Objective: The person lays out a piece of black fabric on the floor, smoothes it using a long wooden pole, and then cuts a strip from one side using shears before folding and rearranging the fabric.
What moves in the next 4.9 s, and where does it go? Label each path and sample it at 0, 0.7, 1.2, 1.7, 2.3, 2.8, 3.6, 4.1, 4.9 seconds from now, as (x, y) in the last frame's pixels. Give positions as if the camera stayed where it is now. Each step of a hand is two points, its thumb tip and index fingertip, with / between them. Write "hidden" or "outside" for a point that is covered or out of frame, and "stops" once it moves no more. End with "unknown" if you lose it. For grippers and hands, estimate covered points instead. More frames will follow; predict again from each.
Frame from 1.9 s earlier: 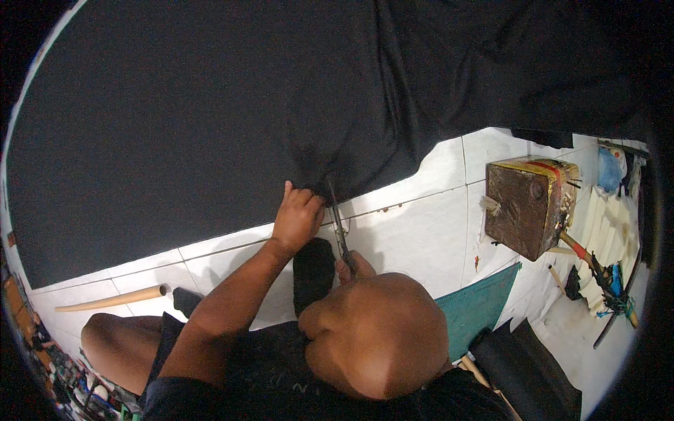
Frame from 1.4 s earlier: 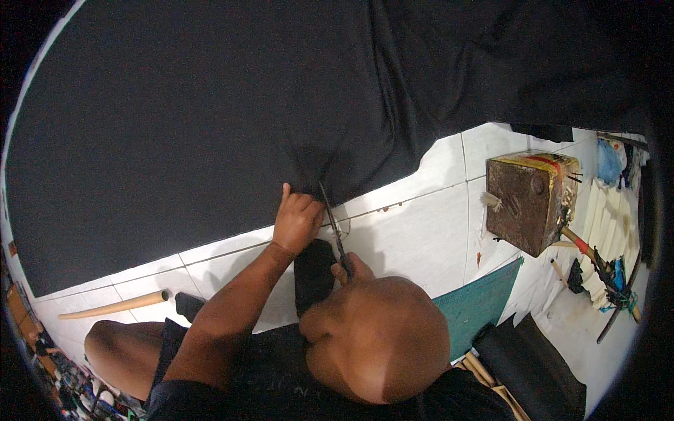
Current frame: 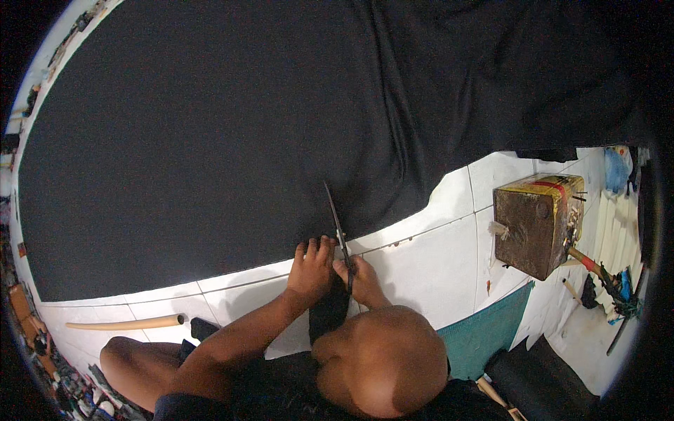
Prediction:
black-handled shears: (341, 234) (333, 218) (329, 196) (332, 193) (317, 158) (316, 143) (295, 80) (292, 65) (281, 24)
left hand: (328, 266)/(331, 240) (332, 270)/(330, 246) (332, 272)/(329, 246) (344, 282)/(336, 245) (341, 282)/(338, 243) (342, 283)/(341, 242) (342, 282)/(344, 247) (345, 289)/(346, 252) (345, 288)/(347, 255)
right hand: (334, 263)/(342, 263) (325, 242)/(334, 248) (320, 218)/(329, 230) (327, 214)/(336, 235) (311, 179)/(320, 197) (306, 159)/(318, 179) (286, 91)/(299, 116) (282, 72)/(292, 96) (269, 28)/(279, 48)

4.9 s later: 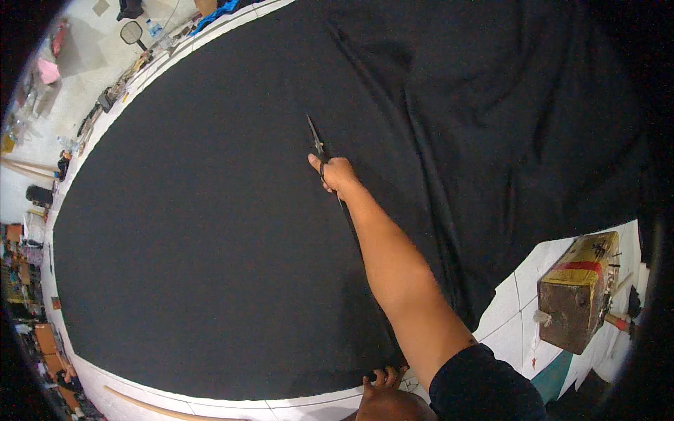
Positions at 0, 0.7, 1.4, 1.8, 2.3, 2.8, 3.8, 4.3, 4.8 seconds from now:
black-handled shears: (319, 147) (318, 149) (311, 135) (313, 132) (306, 117) (293, 88) (287, 72) (289, 78) (289, 73)
left hand: (401, 394)/(403, 367) (347, 227)/(318, 199) unknown
right hand: (307, 155)/(322, 177) (311, 162)/(319, 183) (304, 148)/(316, 164) (305, 146)/(318, 163) (301, 129)/(313, 146) (287, 97)/(299, 115) (283, 79)/(292, 92) (284, 86)/(293, 99) (280, 78)/(291, 97)

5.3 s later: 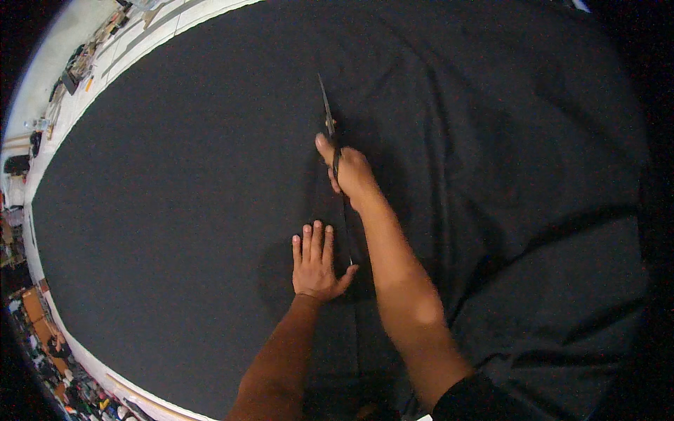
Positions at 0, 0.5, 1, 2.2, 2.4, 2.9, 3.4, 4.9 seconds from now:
black-handled shears: (331, 124) (330, 102) (319, 62) (315, 36) (316, 32) (320, 30) (312, 14) outside
left hand: (354, 266)/(326, 226) (356, 265)/(331, 226) (357, 264)/(330, 225) (357, 279)/(333, 245) (357, 276)/(334, 244) unknown
right hand: (320, 137)/(324, 164) (315, 112)/(326, 138) (303, 70)/(317, 98) (299, 37)/(312, 64) (298, 35)/(309, 59) (305, 35)/(316, 57) (297, 21)/(309, 40) outside/(420, 420)

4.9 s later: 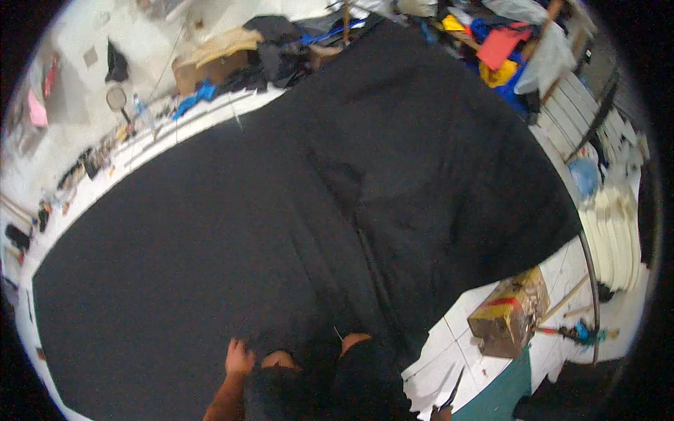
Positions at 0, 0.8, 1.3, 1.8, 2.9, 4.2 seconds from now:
black-handled shears: (452, 395) (436, 391) (415, 397) (415, 397) (415, 397) hidden
wrinkled black fabric: (432, 179) (432, 179) (423, 216) (419, 131) (398, 143) hidden
left hand: (250, 351)/(245, 341) outside/(263, 415) outside (422, 392)/(399, 386) unknown
right hand: (429, 407)/(442, 401) (408, 403)/(413, 404) (428, 316)/(428, 316) (533, 253)/(528, 251) (410, 7)/(406, 27) unknown

